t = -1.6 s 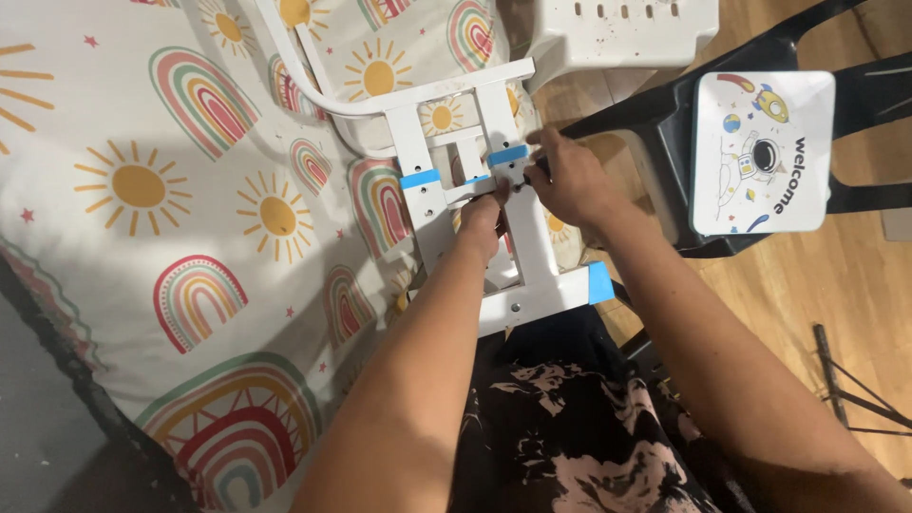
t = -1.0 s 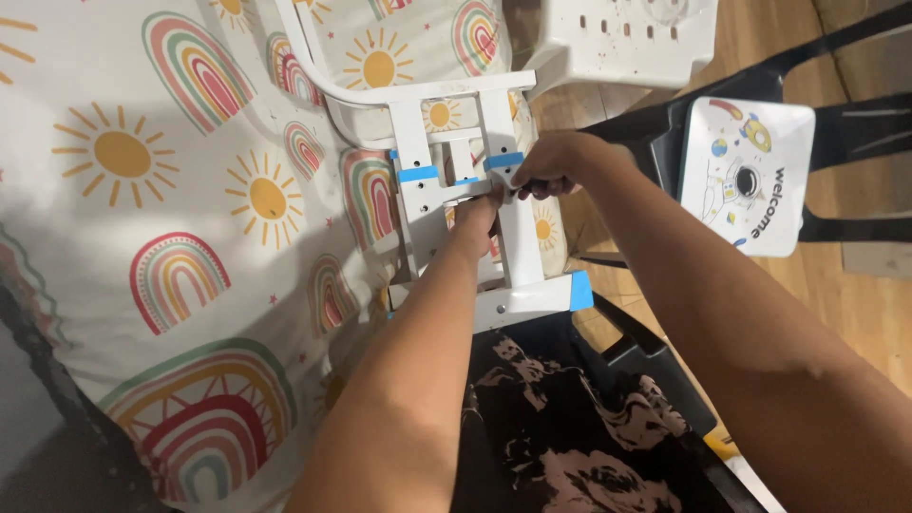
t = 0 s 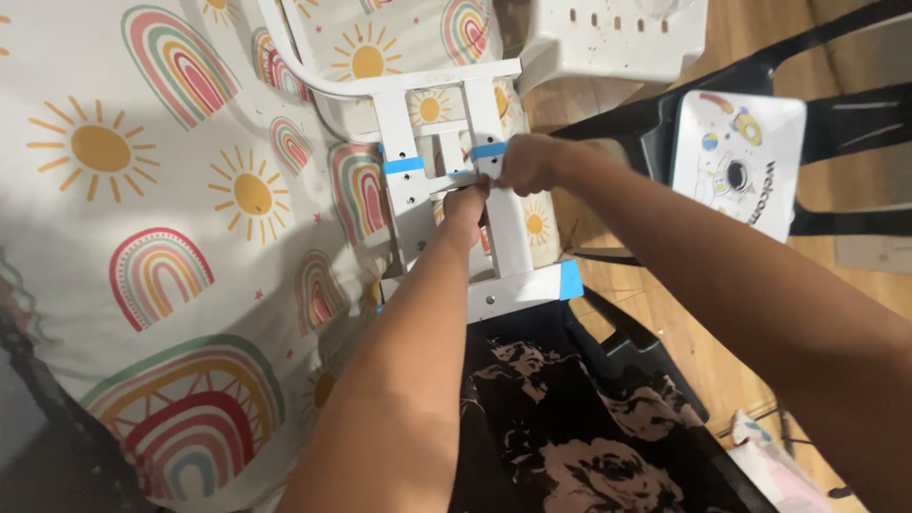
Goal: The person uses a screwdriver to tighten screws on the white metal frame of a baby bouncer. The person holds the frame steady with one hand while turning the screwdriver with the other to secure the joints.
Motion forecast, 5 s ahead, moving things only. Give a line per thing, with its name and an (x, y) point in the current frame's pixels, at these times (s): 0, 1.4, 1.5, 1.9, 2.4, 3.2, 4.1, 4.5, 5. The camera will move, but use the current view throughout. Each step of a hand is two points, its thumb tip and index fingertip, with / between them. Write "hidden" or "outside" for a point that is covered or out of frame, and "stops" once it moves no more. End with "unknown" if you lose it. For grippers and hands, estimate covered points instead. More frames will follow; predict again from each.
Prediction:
black and blue screwdriver: (500, 181) (515, 163) (520, 167) (507, 175) (517, 169) (499, 183) (519, 174) (528, 169) (518, 174)
right hand: (506, 187)/(528, 196) (499, 157)/(507, 164) (501, 169)/(511, 177) (512, 189)/(521, 195) (501, 153)/(509, 172) (505, 189)/(525, 192) (524, 186)/(518, 178) (513, 161)/(509, 173) (511, 185)/(515, 182)

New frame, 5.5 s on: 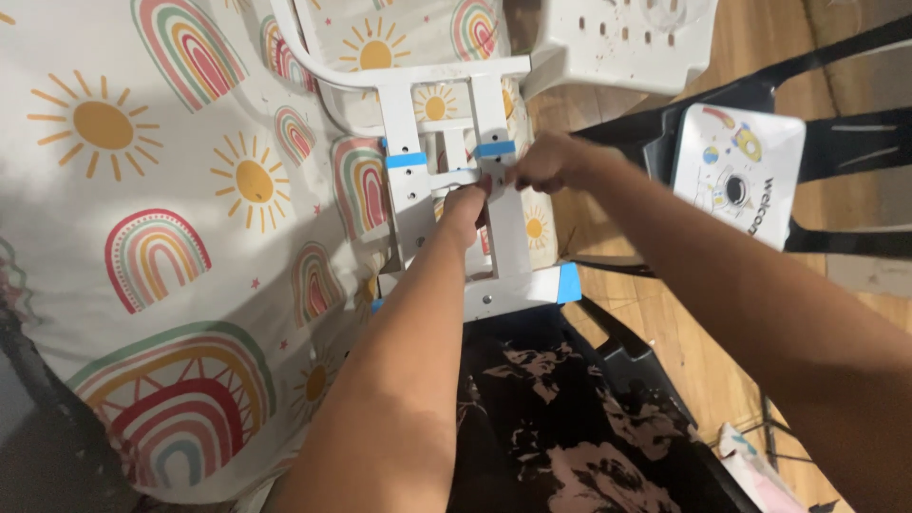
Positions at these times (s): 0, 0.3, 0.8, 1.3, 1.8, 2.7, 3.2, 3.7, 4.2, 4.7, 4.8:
black and blue screwdriver: (516, 178) (530, 167) (532, 169) (535, 172) (533, 177) (529, 172) (537, 179) (535, 176) (532, 172) (527, 175) (525, 176)
right hand: (508, 180)/(520, 187) (517, 164)/(517, 175) (498, 194)/(498, 179) (507, 176)/(513, 185) (505, 178)/(513, 185) (504, 174)/(505, 174) (516, 178)/(525, 189) (517, 180)/(521, 164) (505, 168)/(508, 190) (523, 182)/(529, 181) (513, 190)/(515, 186)

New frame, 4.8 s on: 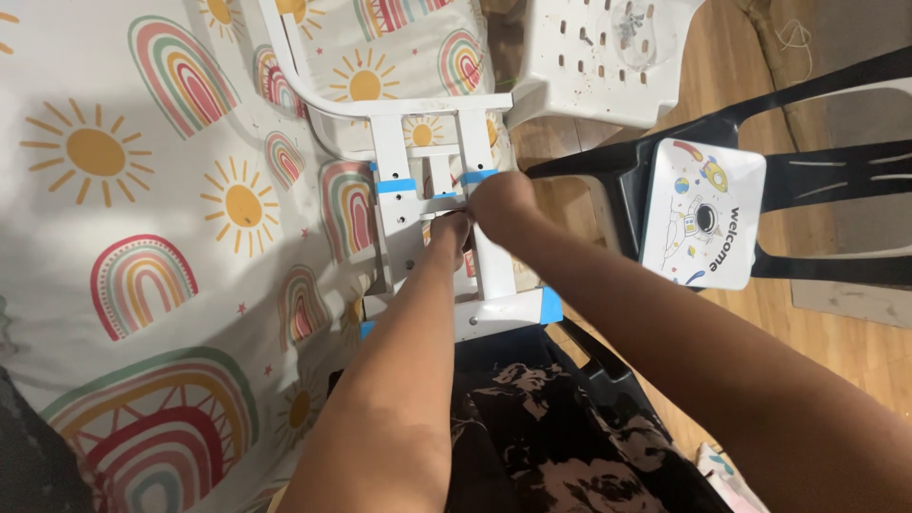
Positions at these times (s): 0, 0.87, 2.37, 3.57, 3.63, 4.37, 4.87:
right hand: (498, 219)/(500, 215) (493, 208)/(501, 216) (493, 192)/(497, 210) (496, 210)/(487, 211) (491, 212)/(493, 204) (492, 213)/(504, 223) (512, 216)/(517, 211)

